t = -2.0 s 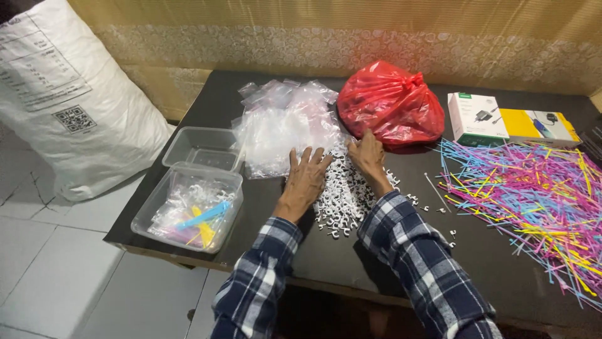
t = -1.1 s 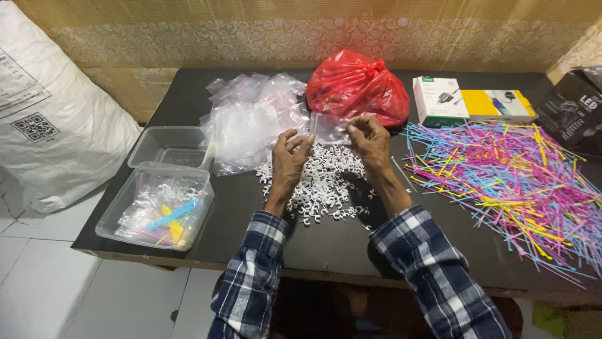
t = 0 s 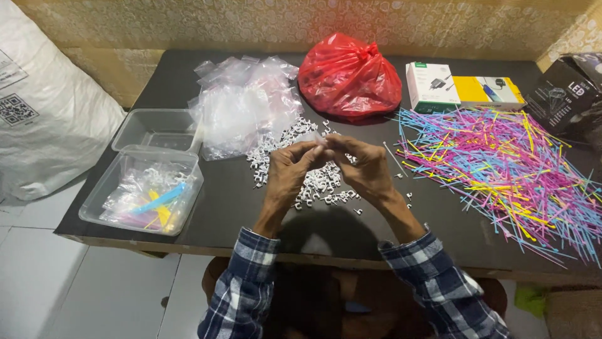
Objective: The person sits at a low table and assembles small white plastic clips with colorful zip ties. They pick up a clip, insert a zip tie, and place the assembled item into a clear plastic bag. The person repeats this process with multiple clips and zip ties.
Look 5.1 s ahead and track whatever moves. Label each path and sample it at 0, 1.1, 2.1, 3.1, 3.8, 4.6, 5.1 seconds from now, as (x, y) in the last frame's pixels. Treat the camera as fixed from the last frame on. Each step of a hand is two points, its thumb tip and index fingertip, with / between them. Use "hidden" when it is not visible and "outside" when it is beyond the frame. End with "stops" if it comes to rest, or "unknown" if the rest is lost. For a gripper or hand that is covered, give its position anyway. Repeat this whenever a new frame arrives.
small clear zip bag: (313, 142) (323, 152) (334, 155) (339, 159) (345, 177) (343, 185) (341, 195)
left hand: (325, 145)/(327, 143) (330, 165)/(331, 165) (331, 164)/(333, 169) (334, 165)/(334, 168) (327, 191)/(355, 182) (341, 185)/(336, 191) (334, 193)/(335, 196)
right hand: (327, 151)/(323, 138) (343, 158)/(339, 154) (346, 159)/(343, 146) (354, 167)/(341, 170) (362, 183)/(354, 185) (352, 190)/(350, 184) (352, 194)/(352, 190)

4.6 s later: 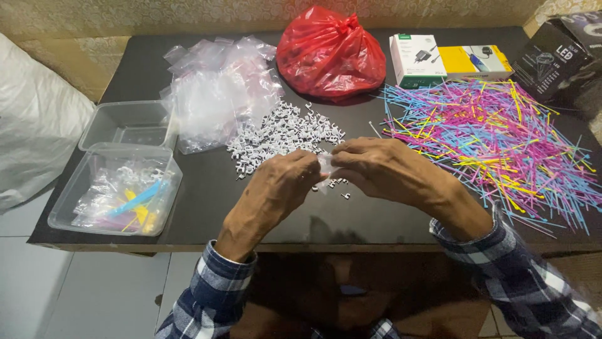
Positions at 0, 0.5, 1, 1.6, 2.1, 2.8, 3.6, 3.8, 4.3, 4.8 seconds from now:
small clear zip bag: (325, 169) (324, 180) (307, 183) (313, 180) (296, 179) (291, 175) (310, 176) (302, 165) (277, 166) (277, 166)
left hand: (323, 169)/(318, 176) (316, 179)/(318, 181) (294, 185)/(297, 189) (302, 187)/(303, 187) (285, 185)/(285, 184) (278, 182)/(280, 180) (300, 176)/(301, 176) (293, 176)/(293, 175) (272, 171)/(266, 174) (273, 170)/(267, 173)
right hand: (334, 173)/(332, 167) (335, 177)/(335, 173) (346, 188)/(343, 175) (338, 178)/(339, 171) (335, 177)/(332, 175) (337, 171)/(332, 167) (313, 162)/(306, 168) (318, 159)/(307, 154) (325, 168)/(319, 168) (317, 176)/(311, 171)

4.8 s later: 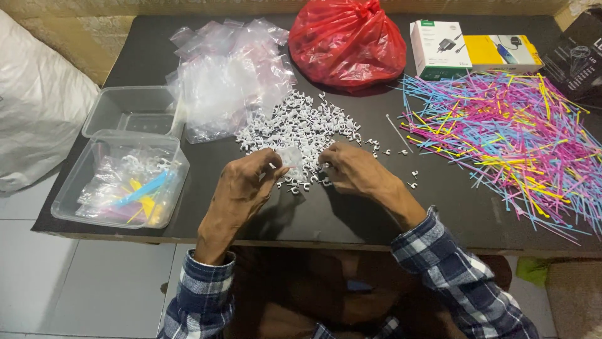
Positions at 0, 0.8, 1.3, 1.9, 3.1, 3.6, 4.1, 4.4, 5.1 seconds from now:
small clear zip bag: (292, 163) (300, 162) (313, 158) (319, 165) (286, 157) (283, 154) (281, 156) (287, 157) (286, 157)
left hand: (287, 166)/(281, 170) (293, 169)/(290, 169) (304, 165)/(302, 168) (311, 166)/(311, 165) (283, 163)/(278, 163) (280, 159)/(275, 161) (278, 164)/(273, 164) (283, 163)/(277, 164) (283, 162)/(277, 164)
right hand: (330, 172)/(323, 166) (338, 161)/(337, 153) (331, 158)/(328, 148) (321, 153)/(316, 149) (329, 170)/(326, 166) (327, 166)/(317, 164) (340, 161)/(335, 158) (329, 172)/(324, 164) (325, 177)/(321, 180)

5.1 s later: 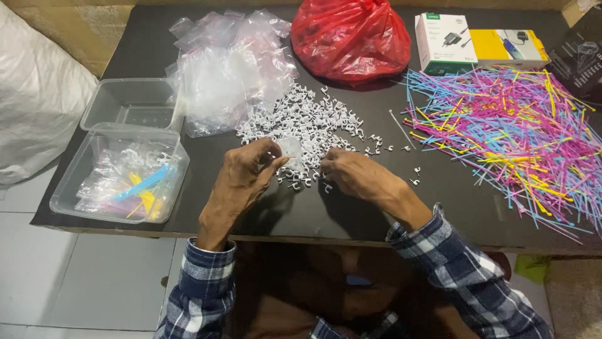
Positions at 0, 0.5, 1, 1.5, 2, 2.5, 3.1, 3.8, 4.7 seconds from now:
small clear zip bag: (292, 152) (297, 150) (301, 151) (313, 156) (313, 158) (305, 147) (264, 146) (269, 146) (271, 144)
left hand: (288, 156)/(282, 158) (294, 158)/(289, 159) (297, 158)/(292, 159) (305, 157)/(304, 157) (309, 159)/(308, 158) (300, 152)/(296, 155) (263, 153)/(256, 154) (265, 153)/(258, 153) (268, 152)/(260, 152)
right hand: (329, 173)/(325, 176) (327, 172)/(322, 169) (340, 142)/(341, 131) (327, 146)/(313, 140) (320, 146)/(310, 140) (319, 140)/(311, 134) (310, 181)/(301, 177) (306, 177)/(301, 172) (311, 167)/(303, 167)

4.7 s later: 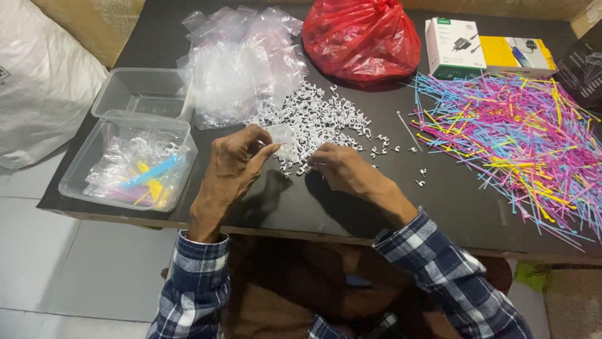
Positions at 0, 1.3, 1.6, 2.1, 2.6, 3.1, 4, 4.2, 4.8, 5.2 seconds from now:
small clear zip bag: (281, 139) (304, 155) (300, 146) (290, 146) (289, 145) (290, 148) (304, 150) (312, 152) (328, 170) (335, 175)
left hand: (279, 147)/(270, 147) (299, 157)/(300, 157) (300, 153)/(296, 154) (289, 152)/(285, 153) (287, 152)/(283, 153) (290, 156)/(283, 156) (307, 154)/(300, 157) (312, 156)/(306, 159) (322, 167)/(321, 163) (336, 169)/(327, 147)
right hand: (317, 166)/(309, 165) (307, 144)/(303, 143) (321, 142)/(312, 133) (336, 169)/(333, 164) (328, 178)/(322, 177) (334, 167)/(331, 162) (316, 151)/(308, 147) (318, 164)/(306, 151) (334, 165)/(329, 148) (348, 162)/(342, 153)

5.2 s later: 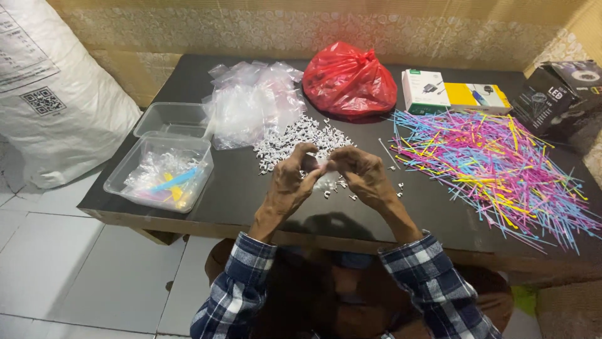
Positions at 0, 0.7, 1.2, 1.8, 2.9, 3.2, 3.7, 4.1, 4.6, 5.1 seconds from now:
small clear zip bag: (325, 174) (323, 168) (325, 175) (322, 172) (223, 157) (168, 148) (174, 163) (166, 161) (172, 163) (169, 158)
left hand: (326, 170)/(318, 151) (320, 172)/(319, 171) (319, 180)/(317, 176) (318, 173)/(318, 172) (220, 163)/(218, 166) (176, 158)/(153, 151) (185, 172)/(165, 166) (179, 169)/(161, 152) (180, 171)/(184, 166) (178, 161)/(175, 153)
right hand: (336, 165)/(330, 158) (331, 169)/(331, 162) (324, 175)/(324, 169) (326, 169)/(326, 166) (243, 166)/(244, 147) (190, 149)/(186, 134) (203, 155)/(197, 148) (193, 164)/(193, 162) (191, 169)/(196, 171) (205, 152)/(198, 142)

